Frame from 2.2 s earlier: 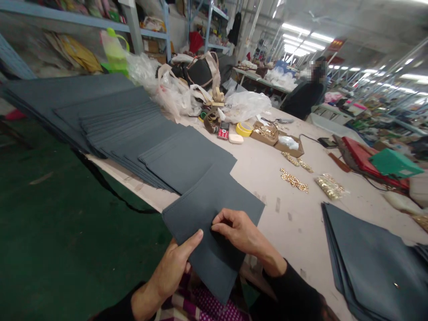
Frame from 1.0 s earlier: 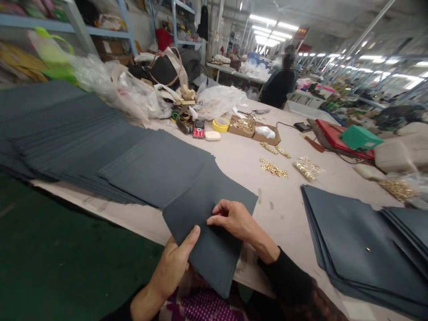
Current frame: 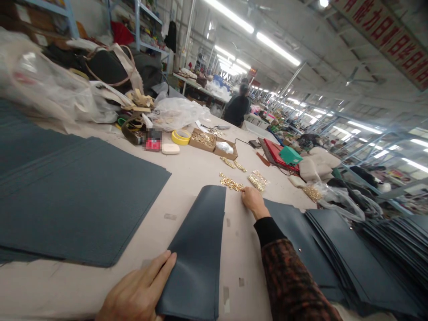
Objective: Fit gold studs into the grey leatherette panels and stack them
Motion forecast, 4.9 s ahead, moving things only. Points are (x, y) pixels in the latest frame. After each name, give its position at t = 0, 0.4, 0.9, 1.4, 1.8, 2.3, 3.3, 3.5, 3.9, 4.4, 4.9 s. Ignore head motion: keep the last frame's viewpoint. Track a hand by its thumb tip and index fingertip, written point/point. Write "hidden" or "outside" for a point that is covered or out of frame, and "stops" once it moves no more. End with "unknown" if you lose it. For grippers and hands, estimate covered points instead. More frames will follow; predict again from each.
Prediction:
grey leatherette panel: (197, 254) (206, 250) (203, 249) (205, 256) (204, 257) (205, 257) (257, 240) (309, 233) (312, 248) stops
handful of gold studs: hidden hidden hidden hidden hidden hidden hidden (171, 317) (167, 313) (145, 298) (125, 284)
gold stud: hidden hidden hidden hidden hidden (182, 258) (240, 241) (310, 246) (314, 264) stops
left hand: (144, 297)/(174, 259) (153, 302)/(175, 260) (147, 307)/(174, 260) (159, 301)/(173, 272) (163, 301)/(168, 287) (164, 302)/(174, 275) (183, 311)/(196, 274) (172, 315)/(185, 268) (170, 309)/(170, 257) (151, 298)/(147, 246) (140, 283)/(126, 238)
right hand: (244, 193)/(243, 193) (246, 195)/(245, 194) (241, 201)/(240, 199) (169, 258)/(177, 250) (173, 260)/(172, 265) (171, 258)/(173, 259) (283, 234)/(283, 214) (351, 239)/(353, 225) (207, 294)/(200, 280) (156, 302)/(140, 297) (140, 285)/(123, 284)

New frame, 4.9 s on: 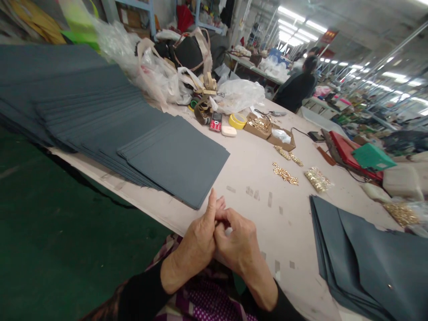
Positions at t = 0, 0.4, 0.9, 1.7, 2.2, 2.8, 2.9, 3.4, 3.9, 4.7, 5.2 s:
grey leatherette panel: (181, 159) (181, 159) (181, 159) (181, 159) (181, 159) (181, 159) (181, 159) (178, 160) (198, 205) (200, 233) (202, 233)
handful of gold studs: (214, 221) (204, 211) (209, 213) (221, 220) (219, 216) (191, 212) (191, 212) (165, 208) (149, 255) (155, 264) hidden
left hand: (219, 225)/(212, 192) (211, 208)/(204, 183) (216, 213)/(222, 200) (217, 228)/(225, 215) (216, 222)/(224, 217) (190, 215)/(196, 195) (191, 215)/(199, 198) (178, 207)/(177, 203) (170, 242)/(171, 240) (178, 252)/(179, 247) (185, 233)/(185, 227)
right hand: (223, 226)/(212, 221) (219, 217)/(209, 212) (220, 221)/(215, 214) (225, 224)/(220, 218) (223, 217)/(220, 211) (201, 211)/(191, 212) (202, 212)/(192, 212) (193, 178)/(191, 180) (216, 217)/(213, 220) (215, 231)/(211, 239) (204, 231)/(203, 233)

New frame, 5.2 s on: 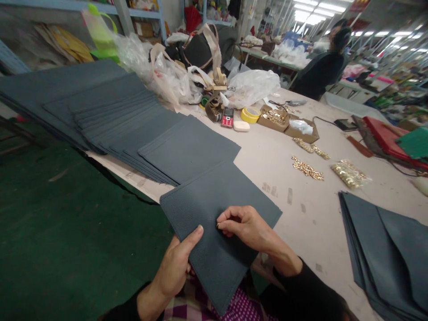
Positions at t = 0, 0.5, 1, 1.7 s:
grey leatherette panel: (217, 227) (216, 214) (268, 212) (271, 216)
gold stud: (217, 225) (223, 216) hidden hidden
left hand: (201, 226)/(201, 221) (213, 226)/(214, 222) (231, 230)/(250, 211) (229, 233)/(250, 215)
right hand: (219, 226)/(218, 227) (223, 216)/(232, 211) (298, 189)/(292, 186) (309, 174)/(307, 174)

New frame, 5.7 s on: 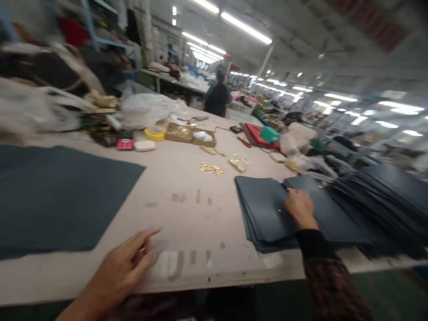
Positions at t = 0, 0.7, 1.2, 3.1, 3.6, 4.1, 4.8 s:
grey leatherette panel: (64, 198) (64, 198) (59, 202) (172, 225) (172, 226) (172, 227) (174, 223)
handful of gold studs: hidden (117, 257) outside hidden hidden hidden hidden
left hand: (155, 251)/(160, 234) (121, 260)/(117, 220) outside/(45, 293) (122, 271)/(148, 233) unknown
right hand: (289, 201)/(289, 192) (118, 254)/(113, 263) (61, 214)/(59, 220) (169, 208)/(169, 210) (202, 171)/(202, 173) (205, 173)/(206, 172) (147, 234)/(140, 241)

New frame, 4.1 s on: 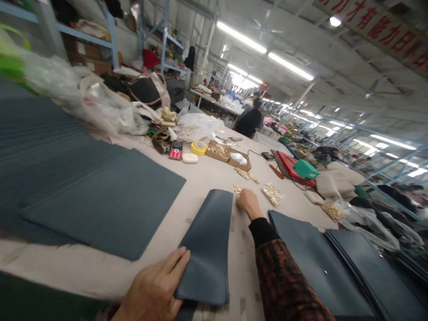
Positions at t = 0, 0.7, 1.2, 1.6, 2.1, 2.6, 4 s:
grey leatherette panel: (207, 250) (210, 246) (208, 245) (207, 246) (216, 241) (346, 269) (346, 269)
gold stud: hidden hidden hidden hidden (198, 233) (336, 277) (336, 277)
left hand: (164, 290)/(188, 253) (171, 291)/(187, 265) (176, 277)/(188, 260) (173, 279)/(189, 261) unknown
right hand: (243, 197)/(242, 196) (190, 252)/(183, 259) (186, 251)/(187, 255) (186, 251)/(192, 250) (245, 242)/(248, 220) (346, 253)/(350, 257) (151, 280)/(137, 273)

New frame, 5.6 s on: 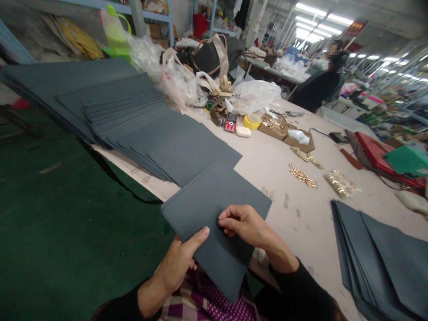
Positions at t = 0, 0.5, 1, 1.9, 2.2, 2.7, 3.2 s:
grey leatherette panel: (215, 223) (215, 218) (266, 217) (266, 216) (264, 220) (267, 221) (263, 217)
left hand: (208, 229)/(207, 234) (204, 228)/(205, 221) (229, 230)/(248, 211) (226, 232)/(249, 216) (234, 235)/(248, 217) (236, 238)/(245, 227) (233, 231)/(246, 222)
right hand: (221, 223)/(221, 225) (220, 219)/(223, 218) (268, 200)/(267, 204) (307, 178)/(303, 179) (292, 184)/(290, 185) (249, 213)/(245, 216) (246, 212)/(243, 214)

